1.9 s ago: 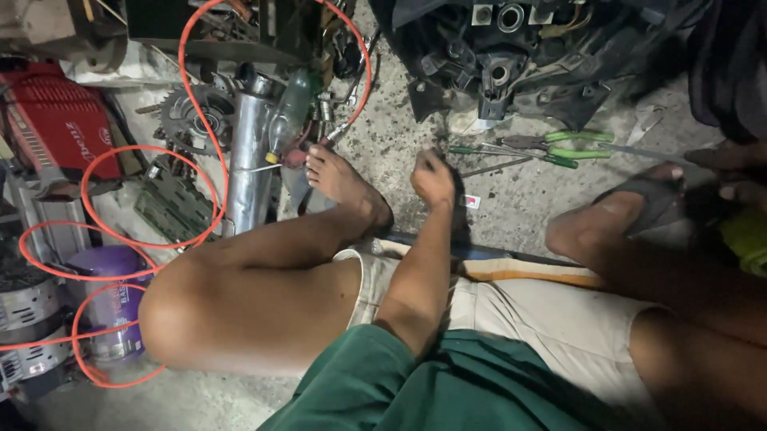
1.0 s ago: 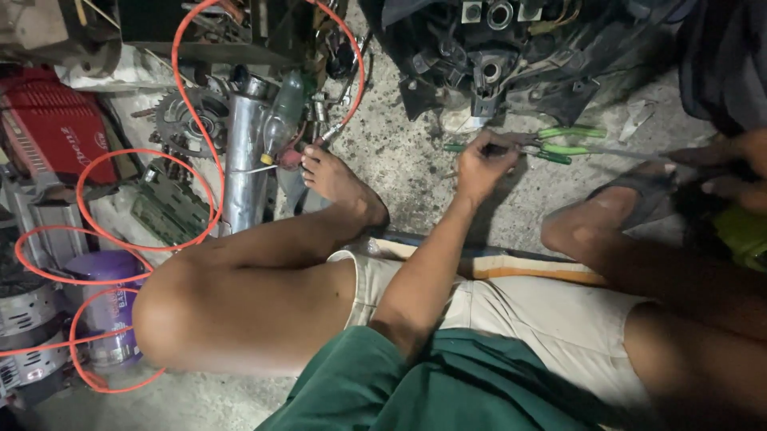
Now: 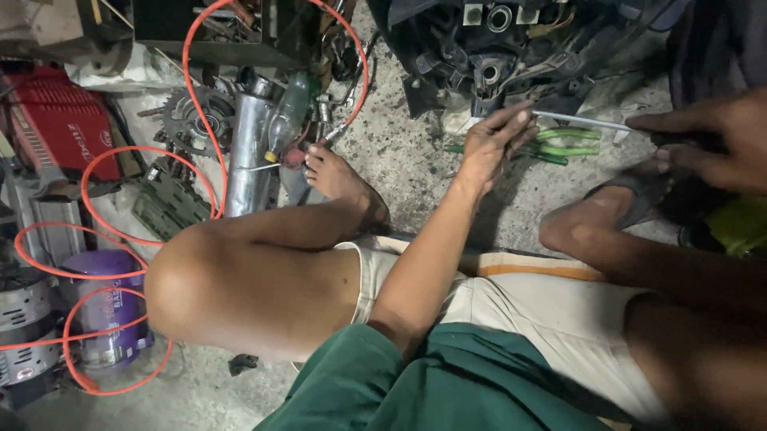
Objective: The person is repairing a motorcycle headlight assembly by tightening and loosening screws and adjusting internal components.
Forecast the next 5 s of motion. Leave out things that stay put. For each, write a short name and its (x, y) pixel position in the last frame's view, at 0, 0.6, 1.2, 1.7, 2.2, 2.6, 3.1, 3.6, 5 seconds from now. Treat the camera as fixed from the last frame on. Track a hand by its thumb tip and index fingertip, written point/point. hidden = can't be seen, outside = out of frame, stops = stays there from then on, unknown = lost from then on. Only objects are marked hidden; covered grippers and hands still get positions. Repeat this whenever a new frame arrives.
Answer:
large screwdriver with dark amber handle: (635, 129) (638, 133) (623, 122) (503, 82) (466, 51) (461, 27) (456, 21) (482, 34) outside
black motorcycle headlight assembly with speedometer: (506, 42) (506, 42) (506, 42) (506, 42) (506, 42) (506, 42) (506, 42) (506, 42) (500, 0)
left hand: (522, 118)/(528, 105) (534, 131)/(538, 124) (510, 114)/(519, 99) (460, 55)/(464, 45) (482, 40)/(475, 27) (475, 26)/(474, 10) (481, 25)/(479, 6) (455, 15)/(468, 15) outside
right hand: (683, 155)/(644, 123) (688, 163)/(647, 131) (670, 156)/(640, 90) (536, 118)/(495, 73) (525, 108)/(479, 71) (528, 75)/(476, 32) (518, 63)/(468, 33) (563, 97)/(496, 48) outside

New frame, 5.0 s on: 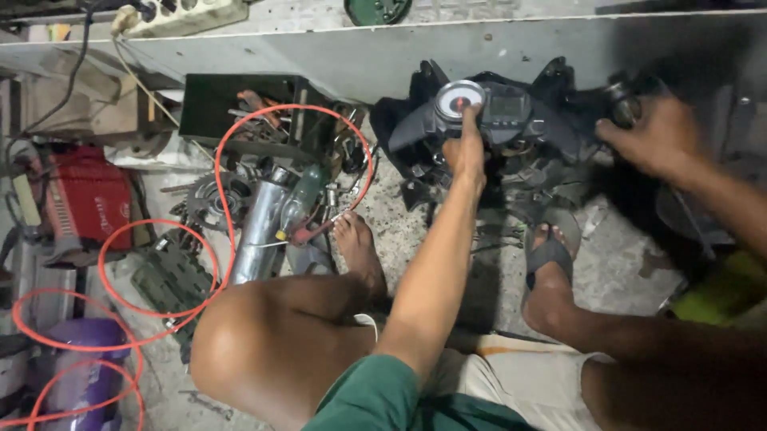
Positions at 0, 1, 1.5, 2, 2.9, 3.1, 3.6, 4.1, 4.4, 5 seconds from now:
large screwdriver with dark amber handle: (626, 108) (609, 118) (624, 104) (621, 117) (600, 110) (600, 109) (617, 125) (631, 135) (618, 131) (585, 130)
black motorcycle headlight assembly with speedometer: (485, 134) (484, 136) (500, 127) (512, 168) (514, 198) (506, 194) (487, 154) (500, 136) (497, 136) (488, 137)
left hand: (472, 105)/(479, 127) (471, 109)/(485, 143) (473, 124)/(488, 85) (478, 154)/(484, 133) (441, 149)/(443, 136) (427, 177)/(416, 200) (419, 185)/(416, 184) (428, 168)/(426, 177) (422, 173)/(409, 161) (417, 185)/(415, 167)
right hand: (607, 127)/(634, 138) (605, 139)/(620, 133) (614, 129)/(635, 123) (619, 136)/(646, 141) (610, 127)/(624, 112) (607, 126)/(617, 105) (618, 148)/(621, 116) (625, 149)/(620, 119) (619, 145)/(627, 119) (575, 150)/(606, 116)

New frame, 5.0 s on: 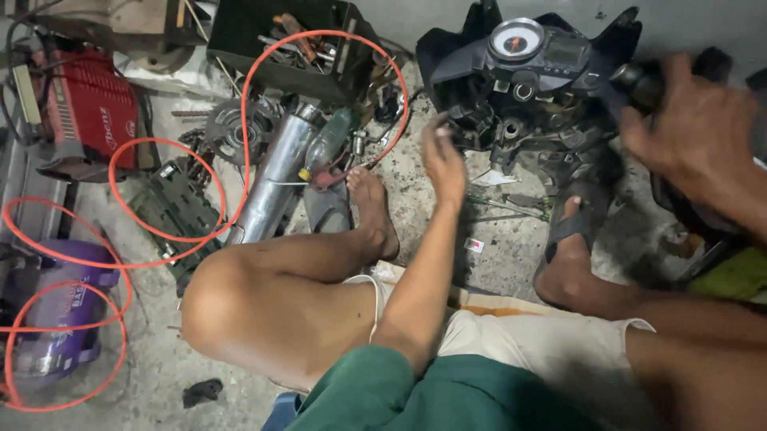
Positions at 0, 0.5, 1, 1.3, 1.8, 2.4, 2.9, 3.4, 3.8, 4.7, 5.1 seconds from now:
large screwdriver with dark amber handle: (647, 90) (659, 56) (637, 29) (641, 121) (607, 178) (539, 129) (530, 130) (622, 125) (666, 95) (660, 66) (653, 64)
black motorcycle headlight assembly with speedometer: (530, 96) (530, 96) (534, 77) (520, 113) (487, 160) (497, 184) (498, 184) (520, 157) (536, 108) (547, 139) (536, 139)
left hand: (446, 136)/(447, 116) (464, 138)/(476, 143) (536, 44)/(538, 78) (512, 77)/(514, 99) (473, 140)/(476, 139) (493, 161)/(478, 160) (497, 160)/(481, 161) (498, 143)/(512, 148) (478, 149)/(490, 129) (479, 171)/(470, 168) (461, 163)/(458, 169)
right hand: (631, 111)/(674, 76) (638, 72)/(671, 54) (631, 59)/(665, 58) (622, 129)/(620, 90) (577, 194)/(573, 146) (518, 136)/(538, 147) (519, 138)/(537, 148) (577, 139)/(629, 144) (647, 100)/(651, 70) (637, 76)/(643, 54) (612, 77)/(614, 51)

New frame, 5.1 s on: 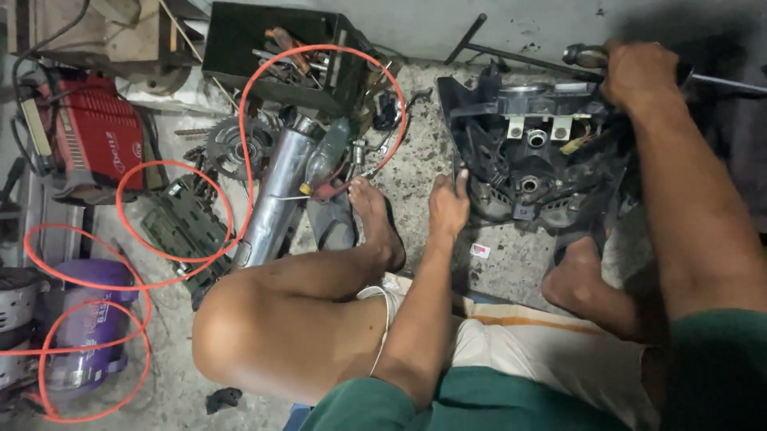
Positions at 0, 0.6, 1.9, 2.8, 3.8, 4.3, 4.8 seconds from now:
large screwdriver with dark amber handle: (659, 71) (621, 44) (588, 101) (519, 142) (491, 136) (414, 152) (452, 140)
black motorcycle headlight assembly with speedometer: (539, 150) (550, 141) (554, 127) stops
left hand: (462, 177)/(459, 182) (464, 162)/(453, 156) (511, 148)/(512, 126) (493, 135)/(498, 134) (478, 121)/(490, 131) (415, 141)/(423, 145) (463, 127)/(465, 137)
right hand: (616, 83)/(617, 57) (596, 42)/(611, 10) (566, 106)/(569, 92) (512, 140)/(520, 130) (507, 125)/(508, 116) (501, 123)/(502, 123) (520, 121)/(518, 124)

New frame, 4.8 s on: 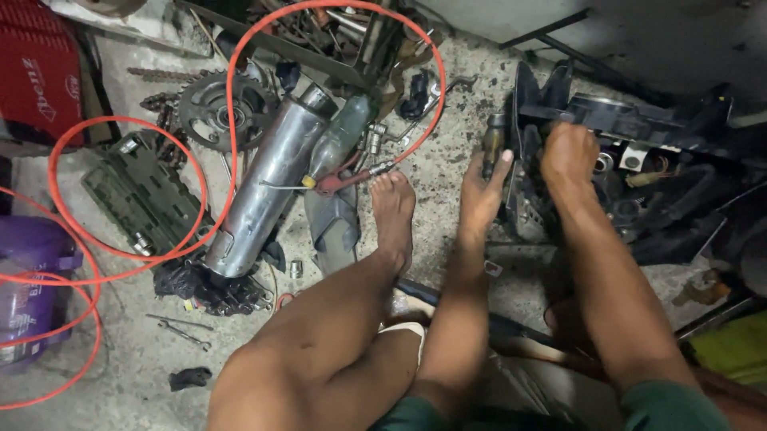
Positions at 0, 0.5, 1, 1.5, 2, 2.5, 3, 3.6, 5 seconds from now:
large screwdriver with dark amber handle: (490, 162) (497, 163) (498, 163) (505, 163) (501, 166) (502, 166) (505, 154) (487, 187) (437, 143)
black motorcycle headlight assembly with speedometer: (617, 165) (617, 165) (617, 165) (617, 165) (617, 165) (617, 165) (617, 165) (607, 170) (566, 155)
left hand: (510, 153)/(503, 157) (526, 160)/(510, 157) (530, 162)/(512, 157) (536, 166)/(515, 157) (536, 166)/(513, 155) (534, 166)/(516, 158) (529, 160)/(514, 149) (507, 170)/(506, 164) (478, 163)/(452, 137)
right hand: (560, 141)/(555, 141) (560, 136)/(554, 144) (551, 134)/(551, 138) (558, 133)/(558, 143) (553, 137)/(552, 143) (555, 134)/(554, 141) (680, 157)/(686, 155) (681, 214)/(679, 189) (625, 191)/(628, 196)

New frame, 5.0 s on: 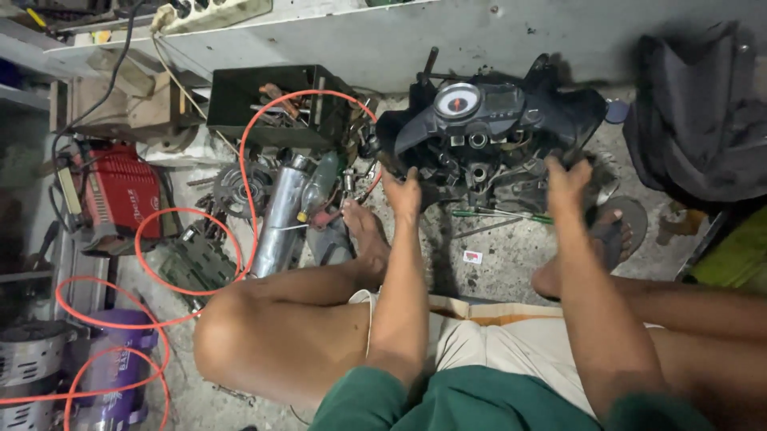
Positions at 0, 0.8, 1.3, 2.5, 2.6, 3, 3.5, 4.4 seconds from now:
large screwdriver with dark amber handle: (381, 162) hidden hidden (402, 127) (397, 135) (405, 133) (489, 125) (489, 69)
black motorcycle headlight assembly with speedometer: (485, 141) (481, 141) (492, 154) (449, 161) (443, 162) (447, 165) (505, 171) (507, 147)
left hand: (416, 167)/(393, 155) (411, 177)/(400, 160) (413, 176)/(405, 163) (468, 151)/(407, 147) (452, 159)/(394, 157) (457, 170)/(416, 146) (484, 184)/(484, 134) (505, 94)/(499, 70)
right hand: (552, 156)/(563, 160) (576, 92)/(563, 97) (559, 129)/(567, 120) (450, 233)/(448, 217) (490, 185)/(485, 184) (524, 163)/(523, 162) (578, 145)/(545, 171) (519, 149)/(582, 135)

